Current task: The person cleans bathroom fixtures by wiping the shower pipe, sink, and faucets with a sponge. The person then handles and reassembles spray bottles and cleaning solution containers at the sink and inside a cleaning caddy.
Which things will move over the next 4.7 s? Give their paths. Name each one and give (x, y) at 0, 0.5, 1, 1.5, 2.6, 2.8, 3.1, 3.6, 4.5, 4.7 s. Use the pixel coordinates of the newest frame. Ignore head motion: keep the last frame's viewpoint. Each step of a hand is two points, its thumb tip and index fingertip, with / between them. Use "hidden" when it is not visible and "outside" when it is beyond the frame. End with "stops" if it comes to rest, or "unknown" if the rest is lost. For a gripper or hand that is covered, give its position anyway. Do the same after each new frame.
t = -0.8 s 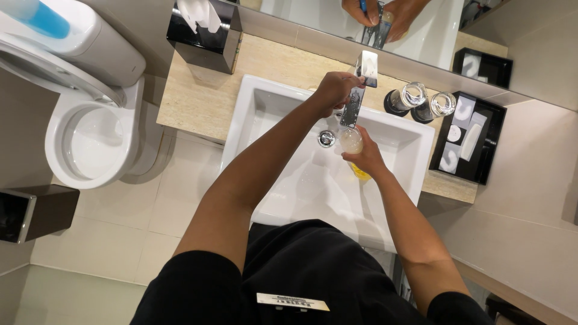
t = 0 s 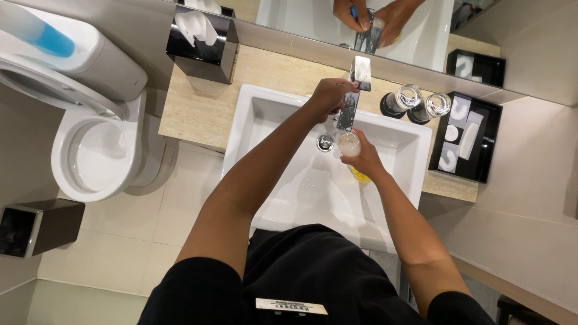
clear plastic bottle with yellow liquid: (354, 156) (354, 156) (354, 158) (354, 156) (412, 209) (442, 260) outside outside outside outside
left hand: (356, 84)/(356, 93) (356, 85)/(356, 94) (356, 84)/(356, 93) (356, 84)/(356, 93) (503, 194)/(505, 187) (548, 280)/(538, 269) outside outside outside outside
right hand: (341, 159)/(351, 129) (341, 159)/(351, 129) (342, 163)/(350, 132) (342, 160)/(352, 130) (398, 210)/(421, 180) (435, 257)/(462, 232) outside outside outside outside

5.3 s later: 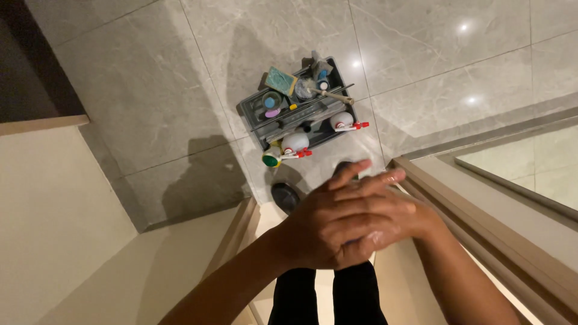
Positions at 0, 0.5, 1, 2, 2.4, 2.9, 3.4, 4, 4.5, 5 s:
clear plastic bottle with yellow liquid: hidden hidden hidden (318, 131) (319, 144) (335, 156) (331, 151) (327, 144) (330, 149) (340, 204)
blue bottle cap: (334, 187) (329, 201) (331, 162) (323, 141) (324, 152) (318, 150) (306, 147) (317, 134) (307, 141) (335, 202)
left hand: (381, 234)/(385, 229) (340, 187)/(348, 169) (346, 154)/(356, 143) (290, 158)/(290, 146) (322, 161)/(317, 136) (324, 167)/(326, 138) (323, 155)/(303, 143) (312, 129)/(318, 104) (311, 155)/(317, 131) (369, 205)/(388, 194)
right hand: (352, 233)/(330, 212) (331, 187)/(331, 174) (328, 170)/(325, 151) (308, 141)/(320, 125) (311, 154)/(323, 134) (323, 176)/(329, 135) (316, 170)/(332, 130) (313, 163)/(334, 124) (318, 168)/(336, 128) (332, 225)/(315, 194)

